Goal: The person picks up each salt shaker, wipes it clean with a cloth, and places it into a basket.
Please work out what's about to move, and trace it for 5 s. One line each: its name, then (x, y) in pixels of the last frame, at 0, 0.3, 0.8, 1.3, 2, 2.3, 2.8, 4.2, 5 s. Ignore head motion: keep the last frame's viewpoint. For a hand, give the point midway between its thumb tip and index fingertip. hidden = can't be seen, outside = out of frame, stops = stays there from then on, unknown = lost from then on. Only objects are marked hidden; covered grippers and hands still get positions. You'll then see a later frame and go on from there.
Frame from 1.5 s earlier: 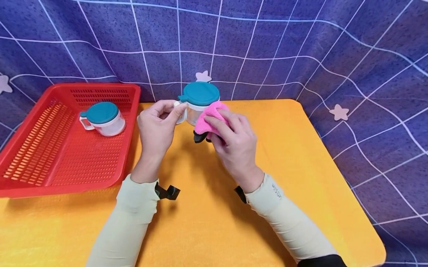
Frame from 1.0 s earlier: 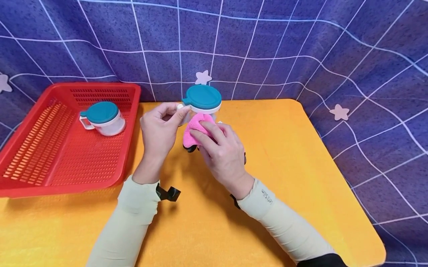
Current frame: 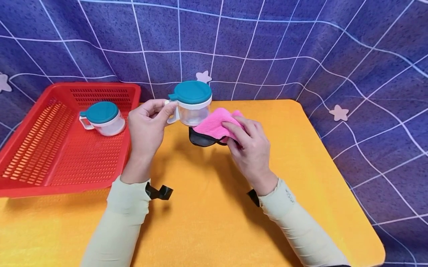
clear salt shaker with teal lid: (193, 102) (194, 106) (199, 123) (204, 127) (213, 151) (218, 155) (219, 156) (217, 150) (203, 126)
pink and black cloth: (215, 127) (224, 129) (236, 134) (237, 138) (237, 136) (239, 136) (236, 133) (240, 138) (236, 136)
left hand: (169, 103) (169, 105) (172, 119) (175, 126) (186, 144) (192, 148) (195, 148) (192, 138) (174, 118)
right hand: (222, 128) (230, 130) (236, 128) (229, 127) (224, 129) (221, 129) (217, 128) (221, 130) (227, 122)

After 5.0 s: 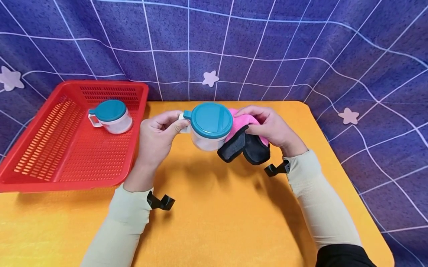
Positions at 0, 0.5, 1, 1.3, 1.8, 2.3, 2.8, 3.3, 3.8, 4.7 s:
clear salt shaker with teal lid: (211, 126) (213, 126) (212, 127) (209, 128) (206, 126) (206, 118) (204, 114) (206, 115) (202, 116) (210, 133)
pink and black cloth: (244, 137) (245, 128) (242, 128) (239, 132) (235, 139) (237, 136) (236, 133) (237, 116) (220, 116) (206, 117)
left hand: (182, 118) (184, 120) (182, 120) (182, 119) (179, 116) (178, 110) (176, 107) (181, 109) (185, 111) (192, 120)
right hand: (235, 123) (235, 111) (230, 110) (225, 114) (225, 121) (230, 119) (235, 117) (231, 115) (212, 120) (199, 111)

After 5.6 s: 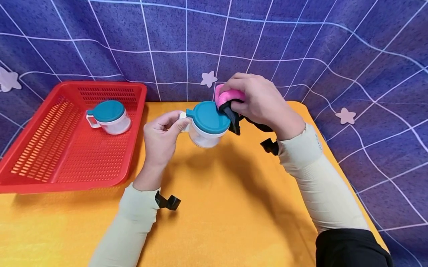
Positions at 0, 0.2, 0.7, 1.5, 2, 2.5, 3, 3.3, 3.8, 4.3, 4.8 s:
clear salt shaker with teal lid: (209, 124) (206, 122) (202, 119) (195, 116) (196, 129) (205, 133) (212, 128) (211, 128) (206, 125) (200, 121) (201, 120)
pink and black cloth: (231, 105) (232, 108) (231, 112) (211, 115) (200, 119) (198, 117) (211, 106) (216, 104) (225, 104) (229, 114) (232, 124)
left hand: (182, 116) (179, 114) (175, 111) (173, 110) (178, 116) (182, 120) (188, 121) (186, 120) (180, 116) (174, 113) (174, 112)
right hand: (222, 99) (225, 103) (225, 110) (207, 119) (202, 118) (193, 114) (200, 104) (206, 101) (214, 100) (222, 110) (226, 124)

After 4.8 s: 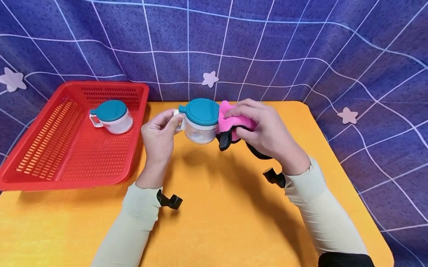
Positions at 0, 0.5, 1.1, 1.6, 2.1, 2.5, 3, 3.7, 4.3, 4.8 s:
clear salt shaker with teal lid: (202, 120) (196, 113) (149, 105) (102, 107) (96, 118) (100, 127) (104, 135) (105, 143) (100, 146) (99, 147)
pink and black cloth: (233, 124) (240, 137) (266, 137) (278, 143) (280, 148) (280, 149) (280, 148) (280, 148) (278, 152) (278, 158)
left hand: (176, 112) (166, 104) (114, 95) (66, 101) (61, 113) (66, 121) (74, 129) (80, 137) (73, 144) unknown
right hand: (227, 124) (239, 134) (265, 131) (276, 137) (280, 142) (280, 143) (278, 143) (278, 143) (282, 148) (283, 158)

